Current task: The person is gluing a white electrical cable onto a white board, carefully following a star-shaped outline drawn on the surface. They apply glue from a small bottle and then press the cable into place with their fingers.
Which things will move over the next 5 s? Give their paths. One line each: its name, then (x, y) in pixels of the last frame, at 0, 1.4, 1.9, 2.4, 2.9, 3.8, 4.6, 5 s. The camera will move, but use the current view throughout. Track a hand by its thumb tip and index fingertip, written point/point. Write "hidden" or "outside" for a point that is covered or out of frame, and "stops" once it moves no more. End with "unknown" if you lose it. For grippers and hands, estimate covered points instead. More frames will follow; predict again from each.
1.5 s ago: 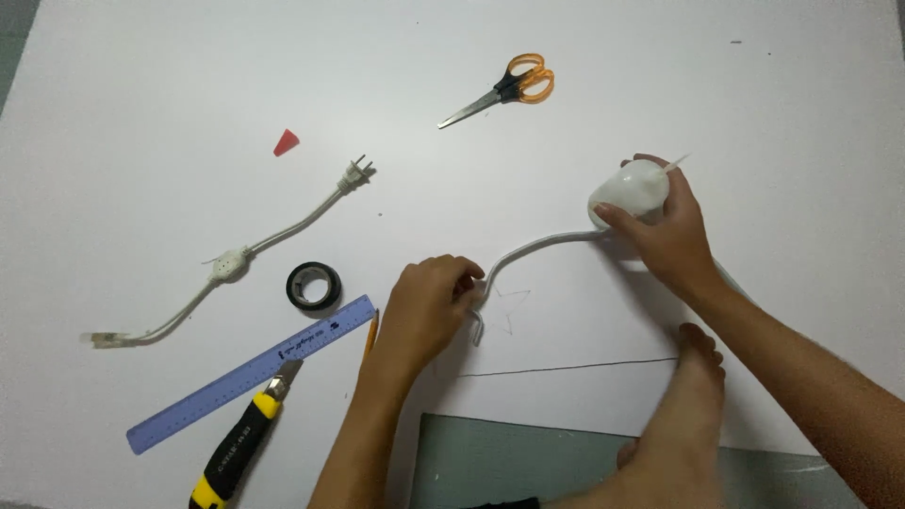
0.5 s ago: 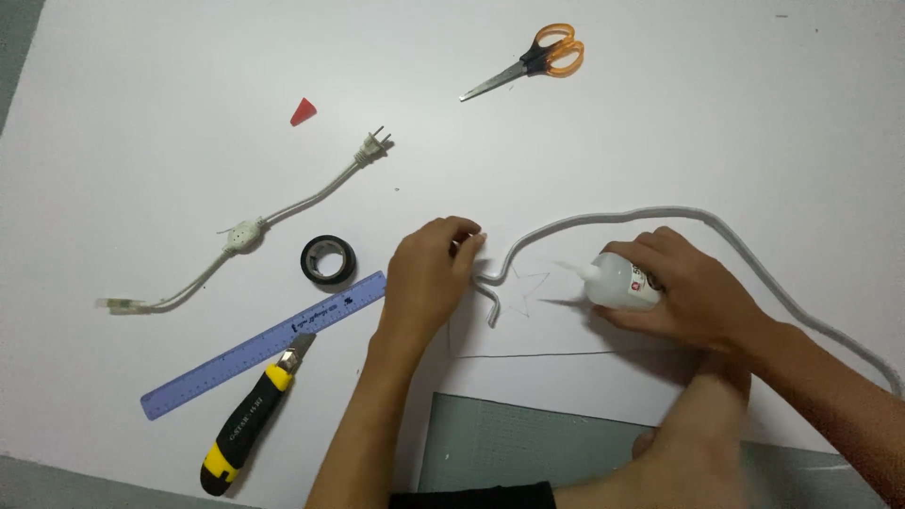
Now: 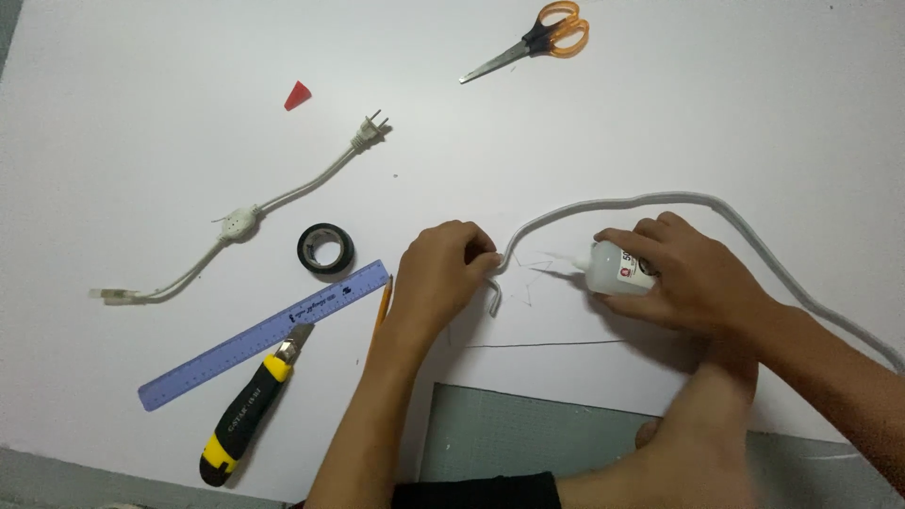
translucent glue bottle: (619, 269) (604, 260) (603, 259) (602, 259) (602, 259) (607, 266) stops

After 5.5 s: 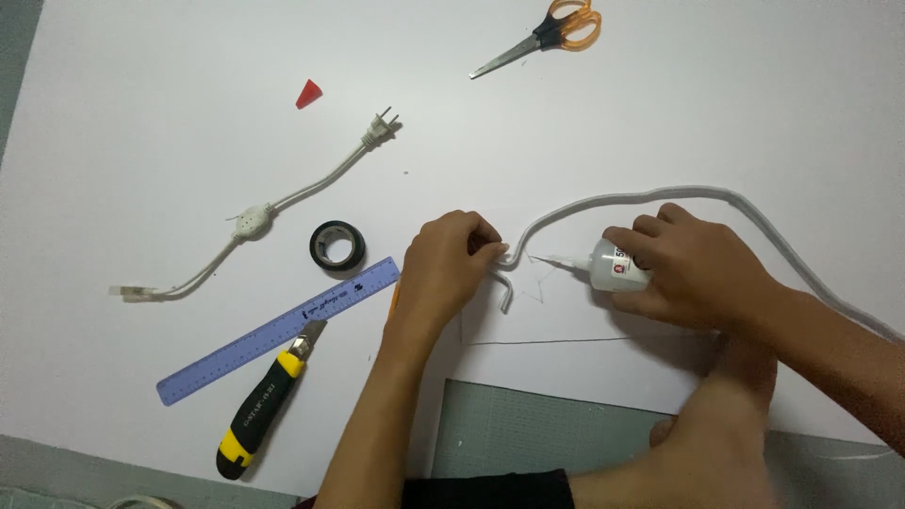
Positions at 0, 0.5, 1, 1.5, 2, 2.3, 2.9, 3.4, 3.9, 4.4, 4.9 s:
translucent glue bottle: (618, 266) (641, 233) (678, 117) (665, 127) (673, 117) stops
long white cable: (629, 197) (600, 200) (615, 205) (615, 205) (615, 209) (602, 209) (609, 193) (606, 208) (701, 228) (703, 262) (704, 268)
clear sheet with star outline: (580, 291) (580, 291) (580, 291) (580, 291) (580, 291) (598, 286) (613, 253) (610, 257) (605, 276) (592, 291) (578, 296)
left hand: (498, 250)/(494, 252) (498, 249)/(493, 251) (483, 230)/(485, 230) (476, 224)/(476, 221) (512, 288)/(509, 259) (496, 333)/(501, 259) (541, 322)/(523, 257) (547, 260)/(540, 237) (544, 263)/(533, 245) (549, 257)/(544, 252) (550, 261)/(546, 254)
right hand: (613, 299)/(611, 239) (622, 268)/(638, 208) (643, 147)/(682, 85) (636, 157)/(668, 107) (635, 227)/(649, 188) (621, 229)/(614, 200) (640, 188)/(642, 181) (638, 229)/(637, 209) (572, 233)/(562, 218) (569, 235)/(557, 230) (573, 250)/(560, 239)

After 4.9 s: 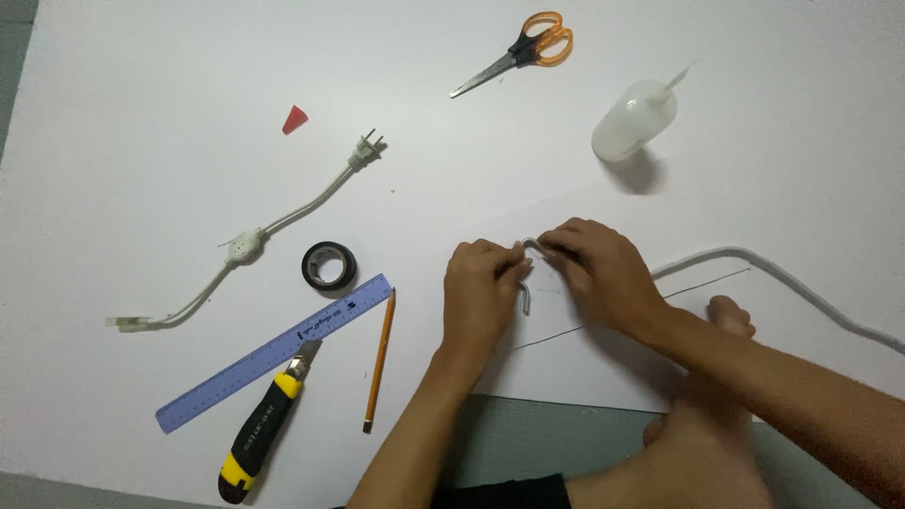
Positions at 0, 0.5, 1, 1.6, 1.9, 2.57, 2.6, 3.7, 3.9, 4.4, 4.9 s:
long white cable: (674, 264) (671, 274) (672, 274) (667, 273) stops
left hand: (528, 265)/(524, 258) (527, 266)/(525, 259) (529, 267)/(526, 240) (528, 261)/(533, 246) (524, 261)/(532, 246) (527, 263)/(530, 252) (527, 263)/(530, 252) (529, 265)/(528, 258) (530, 266)/(529, 260) (532, 318)/(515, 253) (542, 316)/(515, 250)
right hand: (549, 253)/(537, 243) (546, 260)/(531, 252) (555, 267)/(536, 256) (550, 262)/(536, 258) (550, 259)/(541, 259) (554, 267)/(536, 259) (555, 268)/(537, 259) (555, 269)/(533, 260) (557, 273)/(532, 261) stops

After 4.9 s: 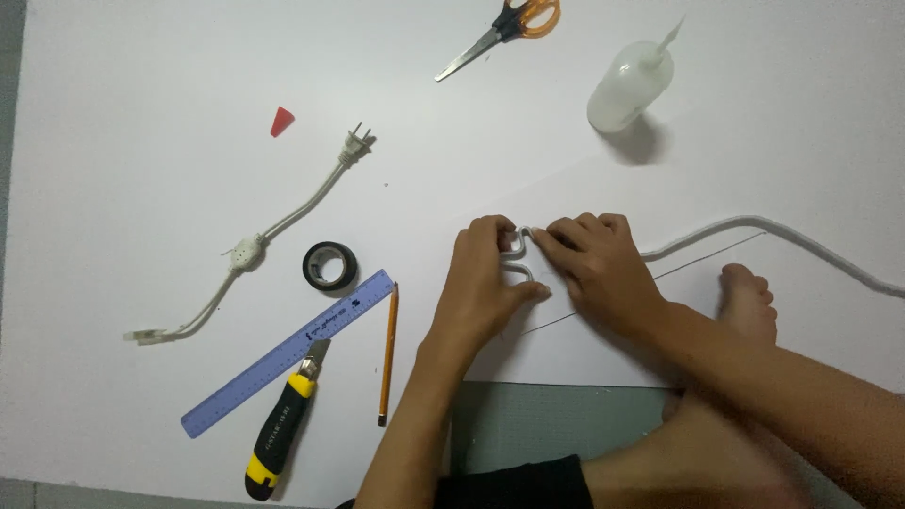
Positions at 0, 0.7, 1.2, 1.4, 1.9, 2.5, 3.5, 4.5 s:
long white cable: (670, 247) (668, 247) (671, 252) (672, 253) (674, 248) (681, 247) (689, 239) (681, 249)
clear sheet with star outline: (559, 280) (559, 280) (559, 280) (559, 280) (559, 280) (559, 280) (559, 280) (566, 298)
left hand: (542, 298)/(510, 233) (537, 265)/(524, 216) (513, 264)/(533, 215) (511, 261)/(534, 216) (527, 261)/(534, 225) (519, 253)/(525, 219) (520, 253)/(519, 215) (493, 292)/(501, 260)
right hand: (560, 255)/(531, 237) (554, 261)/(533, 245) (553, 273)/(538, 250) (552, 272)/(537, 245) (552, 264)/(544, 255) (554, 263)/(542, 245) (550, 247)/(537, 243) (541, 260)/(529, 235)

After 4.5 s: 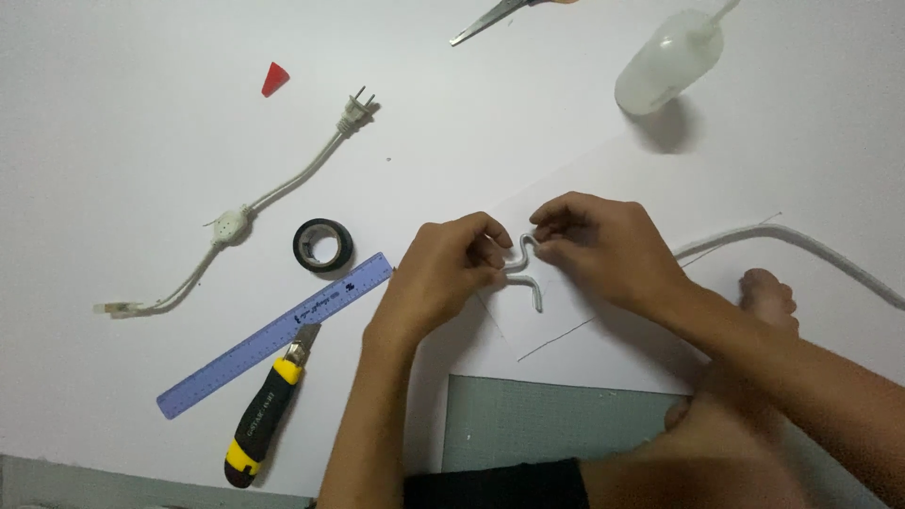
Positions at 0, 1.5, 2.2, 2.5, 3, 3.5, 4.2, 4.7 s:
long white cable: (696, 247) (672, 255) (658, 251) (656, 247) (691, 240) (723, 231) (577, 257) (597, 254)
clear sheet with star outline: (573, 294) (641, 235) (594, 231) (569, 286) (569, 286) (569, 286) (581, 238) (588, 235)
left hand: (494, 284)/(504, 251) (503, 298)/(500, 281) (494, 280)/(495, 272) (496, 277)/(496, 269) (509, 258)/(529, 243) (541, 241)/(530, 240) (520, 269)/(511, 216) (482, 244)/(487, 216)
right hand: (546, 253)/(535, 226) (525, 251)/(535, 254) (530, 286)/(545, 275) (535, 293)/(534, 293) (570, 264)/(563, 243) (576, 257)/(573, 238) (597, 275)/(593, 258) (612, 236)/(613, 219)

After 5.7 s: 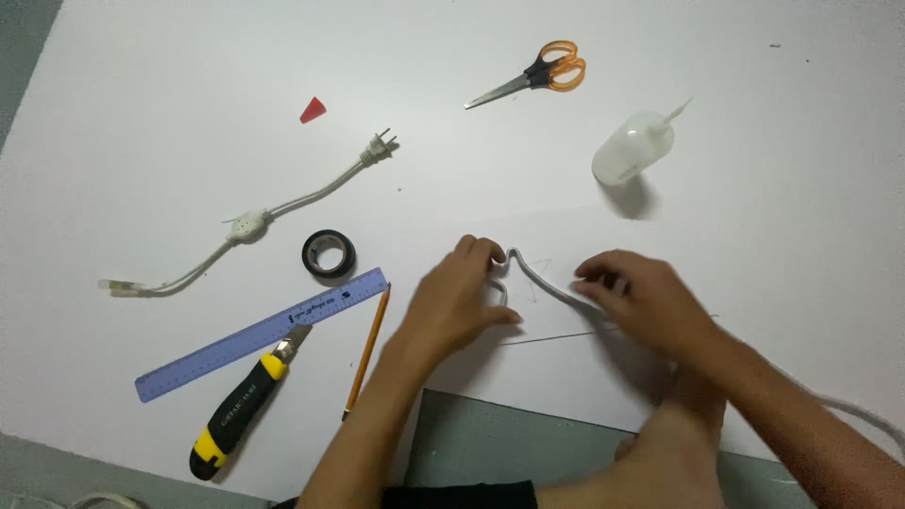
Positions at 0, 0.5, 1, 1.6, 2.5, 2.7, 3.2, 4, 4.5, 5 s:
long white cable: (571, 300) (533, 283) (532, 278) (528, 266) (534, 270) (537, 276) (537, 278) (526, 265) (513, 258) (516, 258)
clear sheet with star outline: (568, 276) (562, 304) (568, 302) (535, 302) stops
left hand: (509, 322)/(499, 262) (512, 330)/(503, 272) (496, 287)/(495, 278) (501, 278)/(494, 276) (498, 271)/(485, 273) (489, 258)/(479, 264) (487, 254)/(480, 266) (500, 266)/(486, 268) (491, 258)/(480, 263) (496, 293)/(486, 268)
right hand: (584, 291)/(581, 273) (550, 279)/(544, 260) (548, 296)/(543, 280) (535, 304)/(537, 283) (548, 299)/(541, 275) (555, 300)/(551, 280) (559, 288)/(549, 268) (543, 295)/(529, 270) (532, 286)/(522, 268) (536, 279)/(526, 259)

